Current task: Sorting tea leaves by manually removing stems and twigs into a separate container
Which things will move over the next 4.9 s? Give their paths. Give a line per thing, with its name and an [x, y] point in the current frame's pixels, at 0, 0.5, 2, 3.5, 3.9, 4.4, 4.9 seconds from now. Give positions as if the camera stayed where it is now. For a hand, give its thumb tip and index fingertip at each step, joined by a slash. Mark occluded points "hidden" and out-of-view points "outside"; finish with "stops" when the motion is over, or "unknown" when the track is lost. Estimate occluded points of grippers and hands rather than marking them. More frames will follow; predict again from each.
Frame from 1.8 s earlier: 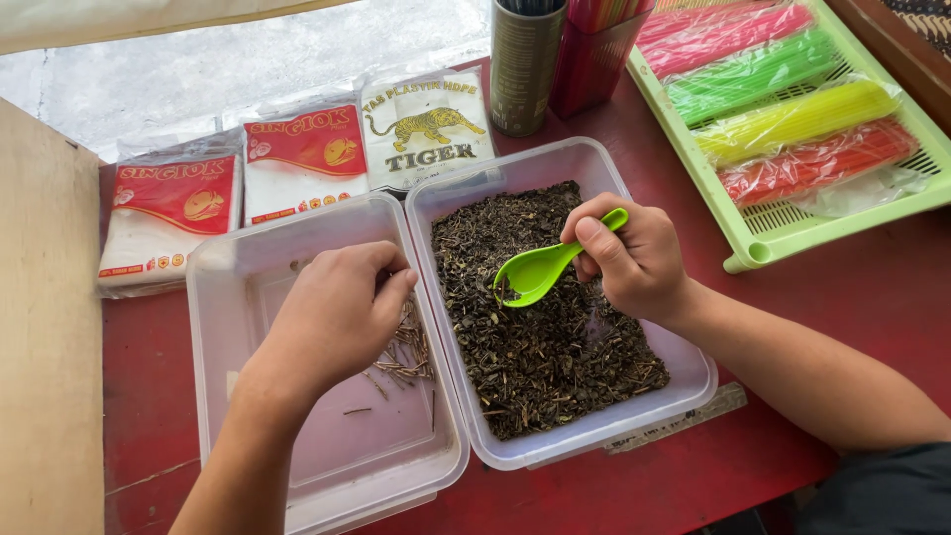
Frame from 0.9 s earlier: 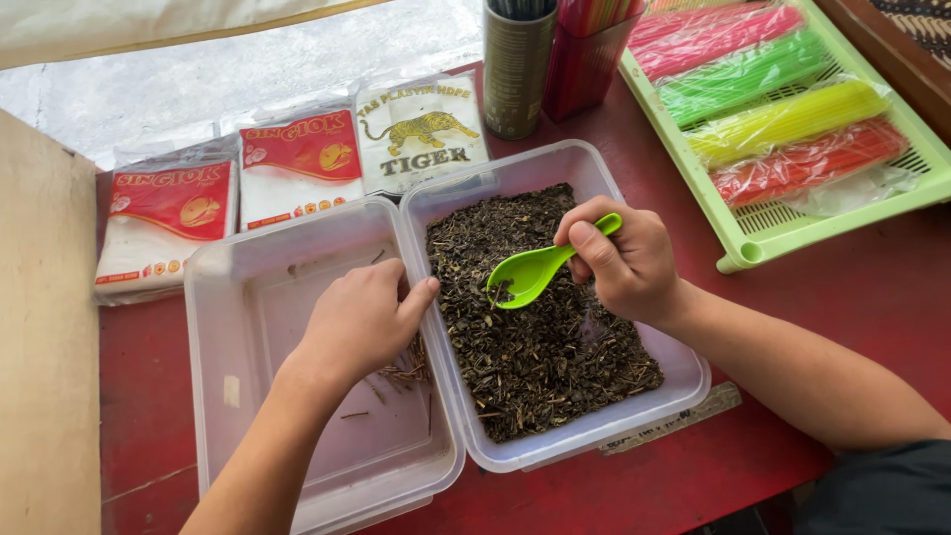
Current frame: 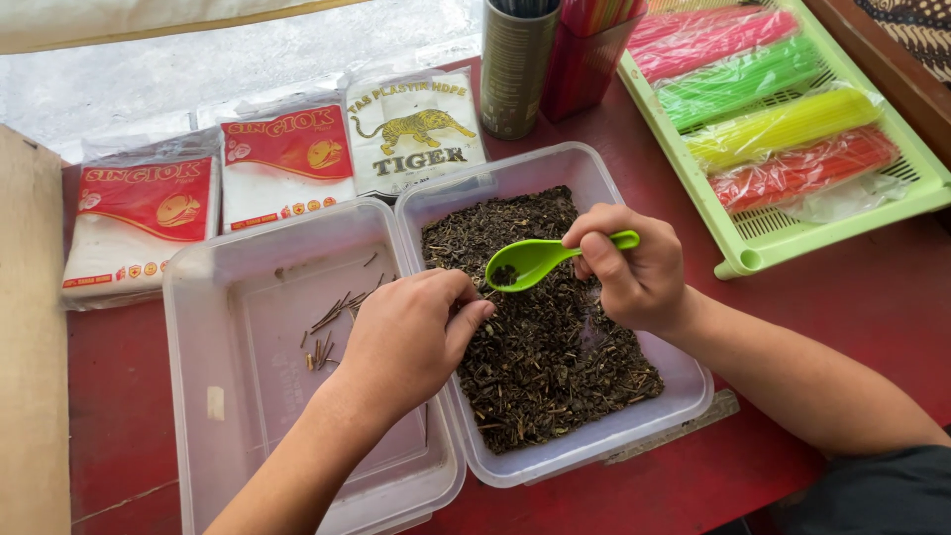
green plastic spoon: [547, 256] [537, 232] [539, 265] [543, 255] [547, 248] [531, 226] [512, 210]
left hand: [483, 306]/[470, 309] [449, 286]/[457, 301] [457, 310]/[458, 309] [455, 285]/[470, 289] [455, 288]/[468, 294] [457, 298]/[464, 304] [459, 295]/[463, 302]
right hand: [587, 232]/[564, 245] [573, 254]/[548, 244] [571, 284]/[552, 272] [581, 275]/[564, 265] [585, 264]/[565, 253] [561, 243]/[544, 233] [537, 233]/[515, 209]

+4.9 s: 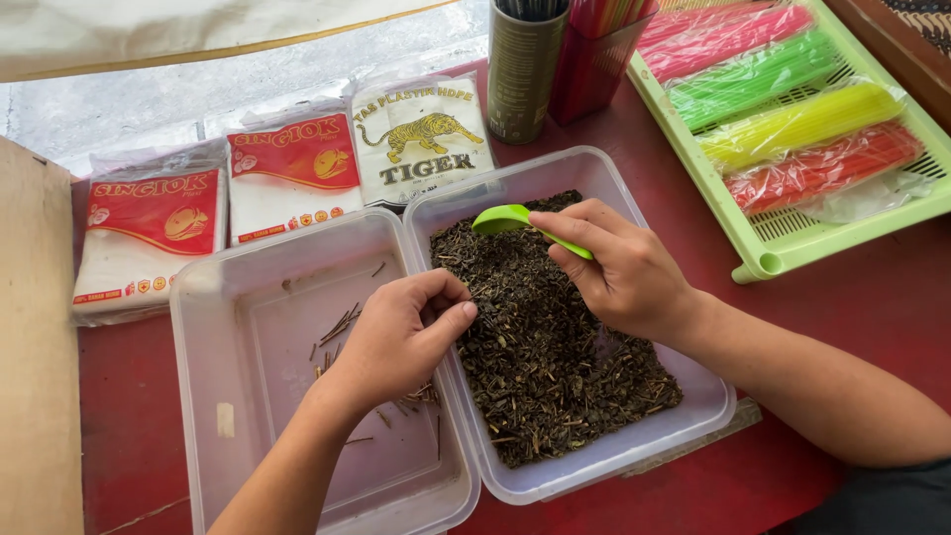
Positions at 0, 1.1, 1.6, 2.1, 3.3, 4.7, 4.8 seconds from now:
green plastic spoon: [523, 218] [545, 216] [520, 225] [514, 207] [549, 263] [560, 264] [560, 263]
left hand: [470, 306]/[474, 313] [468, 307]/[472, 313] [454, 296]/[462, 310] [452, 296]/[459, 312] [458, 293]/[470, 301] [452, 302]/[460, 310] [445, 303]/[452, 314]
right hand: [549, 242]/[526, 217] [559, 229]/[546, 217] [547, 248]/[523, 228] [546, 221]/[519, 201] [595, 234]/[565, 246] [613, 231]/[577, 240] [615, 232]/[576, 241]

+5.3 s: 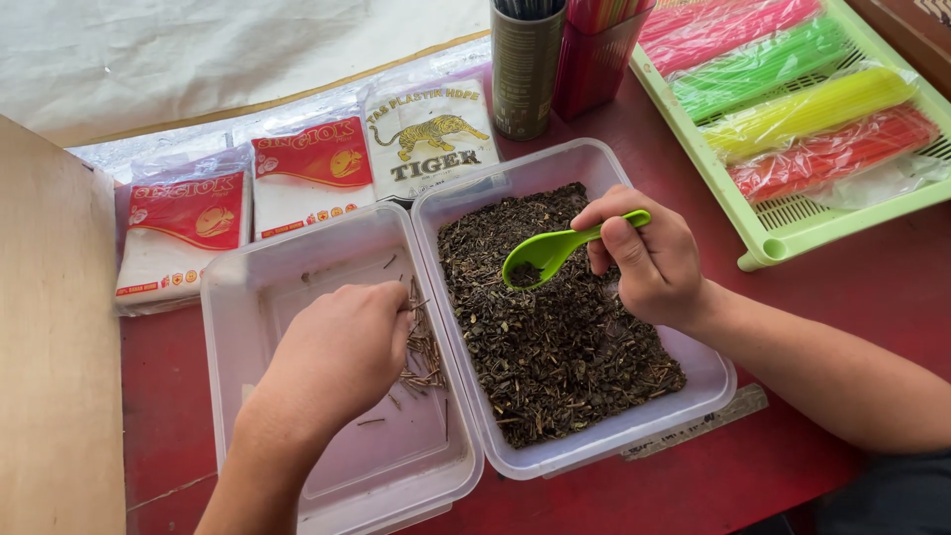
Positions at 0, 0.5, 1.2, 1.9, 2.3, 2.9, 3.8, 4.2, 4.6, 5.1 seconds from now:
green plastic spoon: [562, 250] [563, 243] [545, 253] [548, 229] [547, 230] [551, 224] [556, 228] [553, 223] [564, 190] [543, 215]
left hand: [399, 314]/[393, 336] [462, 284]/[449, 291] [499, 284]/[487, 290] [489, 305]/[497, 289] [496, 307]/[504, 295] [492, 303]/[497, 296] [475, 255]/[484, 267] [470, 250]/[479, 263] [476, 259]/[483, 269] [474, 260]/[482, 270]
right hand: [613, 215]/[576, 224] [614, 210]/[577, 223] [591, 260]/[561, 251] [597, 241]/[573, 230] [597, 238]/[573, 227] [603, 232]/[578, 220] [607, 237]/[583, 224] [594, 230]/[577, 215] [577, 210]/[567, 189] [564, 240]/[545, 223]

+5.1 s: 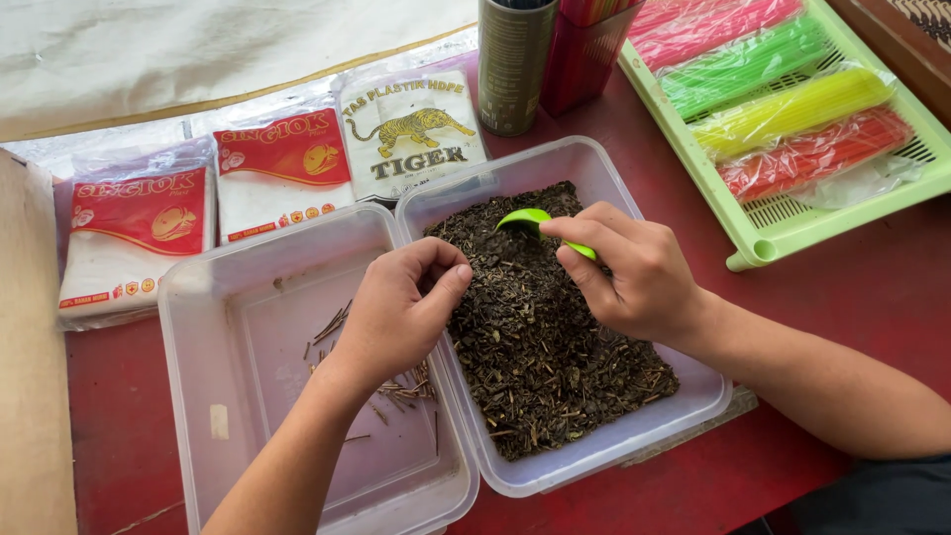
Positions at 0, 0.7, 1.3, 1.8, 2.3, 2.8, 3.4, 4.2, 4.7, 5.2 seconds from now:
green plastic spoon: [538, 221] [545, 234] [536, 244] [538, 246] [533, 246] [511, 260] [524, 263] [557, 248] [560, 245] [543, 232]
left hand: [464, 269]/[472, 279] [462, 273]/[470, 281] [456, 264]/[464, 268] [453, 267]/[464, 270] [446, 253]/[459, 279] [447, 250]/[459, 276] [456, 255]/[464, 277] [468, 273]/[464, 295] [403, 335]/[386, 356] [479, 285]/[483, 275]
right hand: [560, 247]/[539, 229] [577, 263]/[557, 246] [566, 271]/[544, 260] [568, 271]/[548, 261] [560, 266]/[540, 256] [553, 275]/[522, 263] [573, 253]/[542, 254] [605, 212]/[573, 224] [608, 206]/[576, 218] [589, 225]/[563, 222]

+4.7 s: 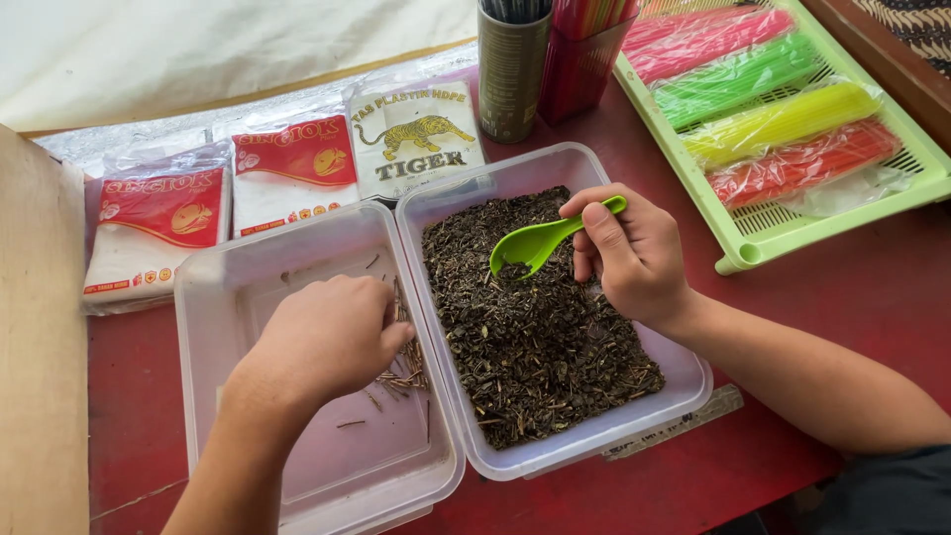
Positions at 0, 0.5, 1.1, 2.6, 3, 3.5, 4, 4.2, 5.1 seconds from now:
green plastic spoon: [548, 239] [531, 226] [530, 231] [521, 242] [522, 243] [526, 245] stops
left hand: [398, 321]/[382, 341] [472, 277]/[477, 269] [485, 284]/[487, 273] [470, 268]/[472, 269] [472, 273]/[478, 274] [474, 280]/[486, 278] [467, 264]/[473, 270] [471, 272]/[477, 279] [455, 260]/[462, 269]
right hand: [593, 202]/[564, 214] [574, 220]/[550, 218] [568, 224]/[546, 220] [561, 239]/[538, 234] [559, 238]/[536, 235] [562, 232]/[545, 232] [563, 229]/[548, 236] [552, 241]/[537, 242] [571, 228]/[554, 232]

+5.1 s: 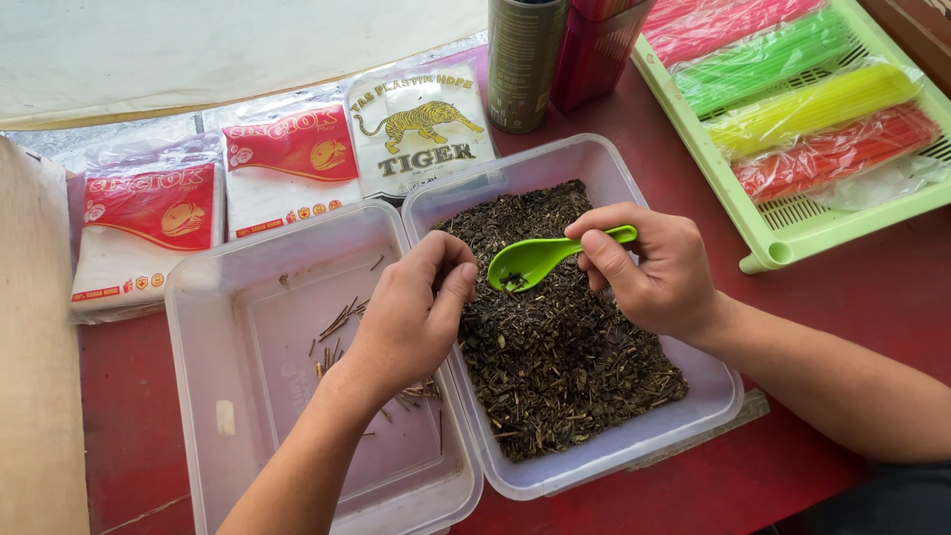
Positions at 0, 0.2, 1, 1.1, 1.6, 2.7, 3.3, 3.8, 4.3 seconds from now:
green plastic spoon: [550, 254] [554, 258] [556, 259] [555, 258] [556, 250] [554, 262] [560, 255] [566, 254] [569, 260]
thin dark tea stem: hidden hidden hidden hidden hidden hidden hidden [519, 286] [504, 269]
left hand: [469, 267]/[476, 275] [468, 264]/[471, 276] [458, 255]/[467, 273] [460, 257]/[467, 274] [442, 285]/[436, 286] [442, 291]/[401, 320] [504, 302]/[509, 282] [505, 287]/[511, 284] [490, 256]/[506, 267]
right hand: [594, 232]/[575, 235] [596, 234]/[579, 238] [602, 236]/[586, 241] [602, 235]/[585, 240] [603, 228]/[585, 234] [601, 237]/[585, 241] [599, 228]/[584, 237] [606, 225]/[591, 232] [611, 254]/[591, 251]

